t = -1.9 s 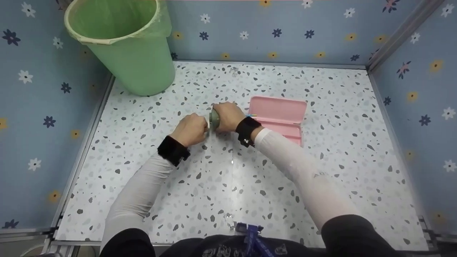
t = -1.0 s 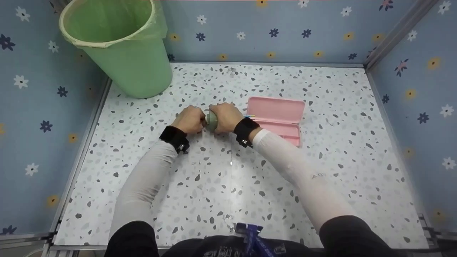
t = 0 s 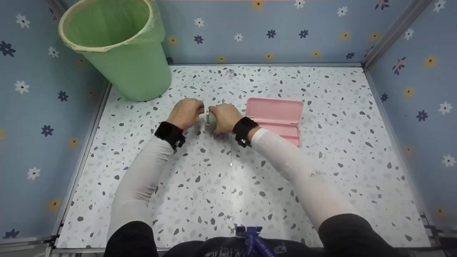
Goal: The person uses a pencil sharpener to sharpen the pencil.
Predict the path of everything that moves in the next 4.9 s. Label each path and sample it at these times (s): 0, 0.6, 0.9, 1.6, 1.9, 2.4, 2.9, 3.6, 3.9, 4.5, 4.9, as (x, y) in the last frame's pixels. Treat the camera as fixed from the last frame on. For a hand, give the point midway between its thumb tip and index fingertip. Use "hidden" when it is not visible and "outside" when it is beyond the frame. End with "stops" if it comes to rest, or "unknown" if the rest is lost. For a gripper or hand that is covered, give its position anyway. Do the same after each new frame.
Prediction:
left hand: (197, 108) (196, 112) (194, 119) (193, 134) (194, 133) (196, 123) (196, 114) (193, 115) (191, 123) (194, 132) (195, 132)

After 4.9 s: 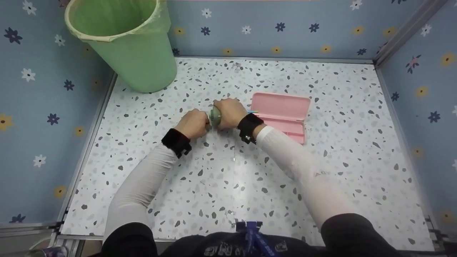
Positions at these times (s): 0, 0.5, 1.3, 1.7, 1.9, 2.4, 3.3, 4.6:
left hand: (199, 125) (198, 120) (201, 102) (199, 107) (197, 111) (198, 123) (199, 124) (203, 102)

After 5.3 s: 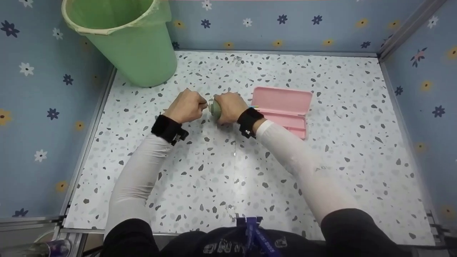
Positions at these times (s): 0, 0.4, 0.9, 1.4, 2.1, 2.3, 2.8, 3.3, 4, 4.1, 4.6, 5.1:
left hand: (195, 106) (197, 122) (199, 118) (199, 106) (197, 98) (196, 100) (194, 108) (194, 112) (199, 117) (199, 115) (201, 101) (198, 100)

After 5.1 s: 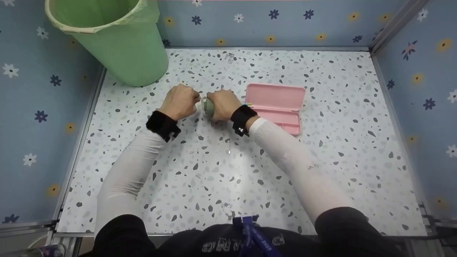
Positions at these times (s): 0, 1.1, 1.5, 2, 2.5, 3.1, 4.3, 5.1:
left hand: (191, 98) (191, 119) (192, 104) (194, 95) (192, 104) (194, 119) (195, 95) (194, 116)

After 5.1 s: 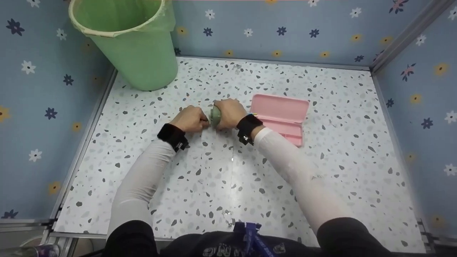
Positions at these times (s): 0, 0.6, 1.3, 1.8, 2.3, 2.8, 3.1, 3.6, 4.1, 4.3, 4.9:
blue pencil: (252, 114) (252, 114) (252, 114) (252, 114) (252, 114) (242, 117) stops
left hand: (200, 122) (202, 110) (199, 116) (201, 124) (209, 111) (223, 116) stops
right hand: (213, 118) (212, 117) (213, 117) (212, 117) (226, 111) (235, 116) (236, 117) (237, 118) (237, 120) (236, 122) (243, 119)

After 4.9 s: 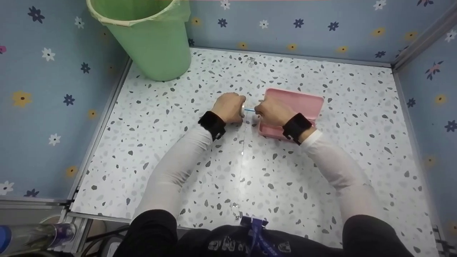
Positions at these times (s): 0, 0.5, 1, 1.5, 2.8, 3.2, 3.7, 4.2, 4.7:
green hand-crank pencil sharpener: (235, 109) (235, 108) (235, 108) (235, 108) (238, 97) (255, 103) (273, 118) (277, 110) (283, 98)
blue pencil: (254, 111) (270, 111) (283, 112) (290, 124) (289, 125) stops
left hand: (235, 110) (234, 110) (234, 110) (234, 110) (240, 99) (259, 103) (276, 116) (270, 103) (270, 104)
right hand: (255, 113) (267, 114) (278, 113) (287, 123) (275, 118) (264, 106) (270, 109) (274, 102) (279, 89)

